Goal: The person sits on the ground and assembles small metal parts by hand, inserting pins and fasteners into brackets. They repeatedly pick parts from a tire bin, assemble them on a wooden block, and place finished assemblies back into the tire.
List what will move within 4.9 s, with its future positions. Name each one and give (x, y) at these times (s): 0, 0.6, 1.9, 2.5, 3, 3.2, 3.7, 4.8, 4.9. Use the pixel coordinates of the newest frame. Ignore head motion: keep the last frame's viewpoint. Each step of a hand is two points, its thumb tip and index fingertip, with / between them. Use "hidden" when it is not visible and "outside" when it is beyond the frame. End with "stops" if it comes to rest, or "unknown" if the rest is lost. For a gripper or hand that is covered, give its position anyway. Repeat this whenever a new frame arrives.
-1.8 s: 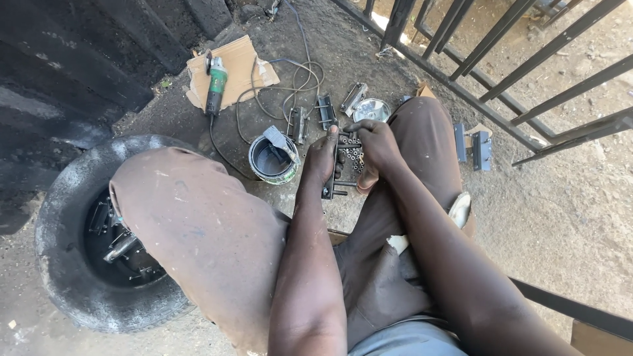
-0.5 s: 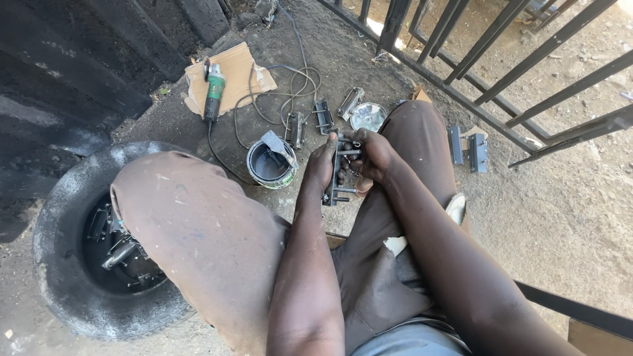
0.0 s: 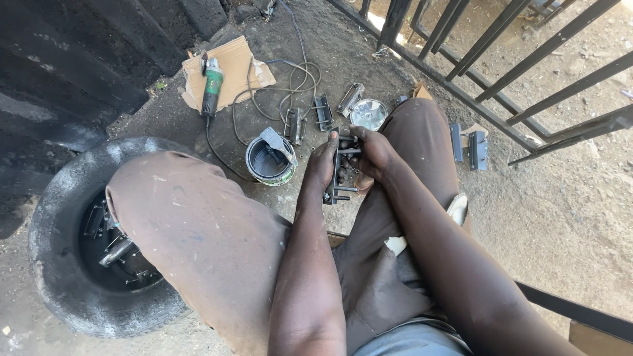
dark metal bracket with bolts: (335, 171) (328, 168) (323, 107) stops
steel hinge bracket with long bolts: hidden hidden hidden hidden hidden (152, 216) (150, 230) (82, 175) (79, 171)
left hand: (330, 130)/(342, 146) (317, 126)/(321, 143) (292, 43)/(290, 50) (270, 87)/(264, 93) (153, 74)/(152, 77) (129, 166)/(135, 172) (158, 241)/(155, 252) (89, 167)/(115, 173) (84, 161)/(106, 167)
right hand: (344, 134)/(343, 135) (352, 133)/(347, 132) (317, 90)/(321, 95) (343, 124)/(348, 127) (251, 109)/(253, 110) (193, 141)/(196, 140) (165, 223)/(169, 223) (107, 190)/(124, 187) (109, 183)/(123, 178)

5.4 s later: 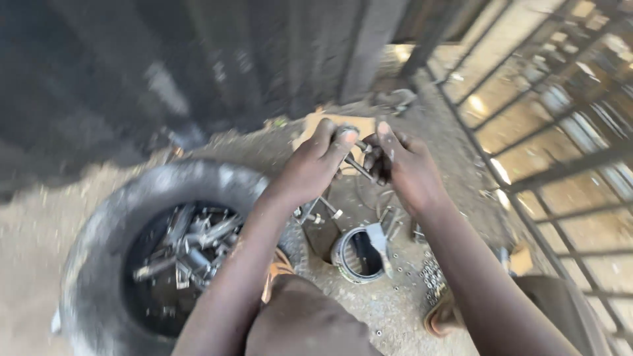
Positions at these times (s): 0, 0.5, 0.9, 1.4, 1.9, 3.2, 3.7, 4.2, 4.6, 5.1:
steel hinge bracket with long bolts: (331, 173) (535, 297) outside (505, 354) outside outside outside outside outside outside
left hand: (341, 130)/(336, 144) (547, 233)/(509, 224) (543, 317)/(510, 315) (475, 285)/(465, 293) (462, 283)/(454, 289) (464, 288)/(460, 303) (475, 295)/(469, 308) (487, 301)/(478, 314) (478, 296)/(469, 308) (479, 294)/(471, 305)
right hand: (376, 132)/(364, 139) (556, 261)/(558, 250) (546, 329)/(543, 314) (518, 303)/(510, 307) (527, 309)/(512, 317) (521, 320)/(507, 318) (521, 325)/(508, 324) (521, 319)/(508, 322) (513, 320)/(501, 316) (521, 323)/(508, 318)

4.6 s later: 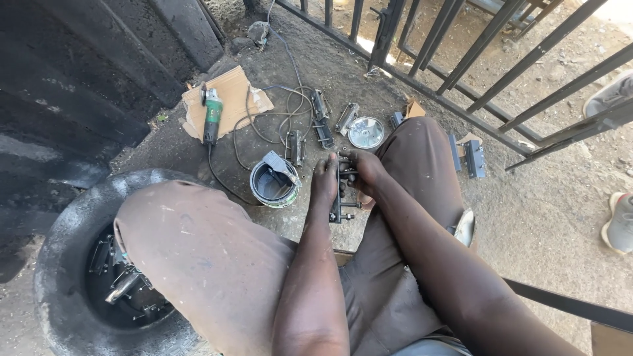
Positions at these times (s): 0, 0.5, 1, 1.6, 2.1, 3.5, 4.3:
steel hinge bracket with long bolts: (337, 190) (336, 188) (337, 188) (336, 187) (317, 185) stops
left hand: (326, 153)/(332, 166) (325, 152)/(331, 164) (326, 151)/(333, 165) (325, 150)/(332, 163) (293, 156)/(304, 170) stops
right hand: (341, 155)/(336, 157) (343, 153)/(337, 155) (345, 150)/(337, 153) (346, 153)/(338, 152) (341, 160)/(338, 161) (337, 172)/(328, 167) (335, 170)/(327, 170)

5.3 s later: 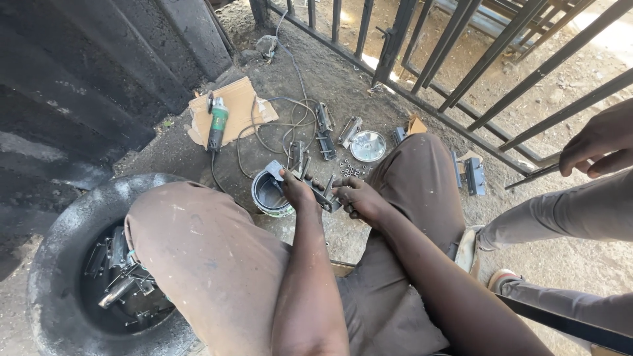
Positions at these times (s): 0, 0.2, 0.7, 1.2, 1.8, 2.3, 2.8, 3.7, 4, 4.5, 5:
left hand: (281, 173)/(296, 177) (281, 172)/(297, 176) (287, 168)/(302, 173) (284, 166)/(299, 171) stops

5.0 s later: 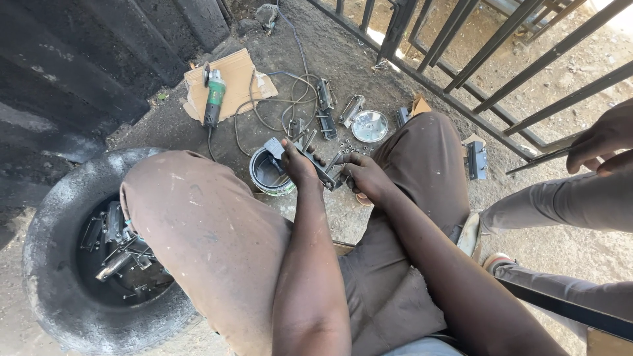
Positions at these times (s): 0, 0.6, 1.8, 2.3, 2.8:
steel hinge bracket with long bolts: (316, 167) (320, 168) (319, 164) (322, 154) (327, 175)
left hand: (286, 138)/(300, 143) (290, 137)/(303, 141) (302, 136)/(294, 157) (301, 141)/(307, 150) (325, 173)/(325, 183)
right hand: (341, 170)/(337, 167) (340, 168)/(336, 167) (333, 172)/(335, 169) (331, 160)/(336, 168) (327, 178)/(342, 189)

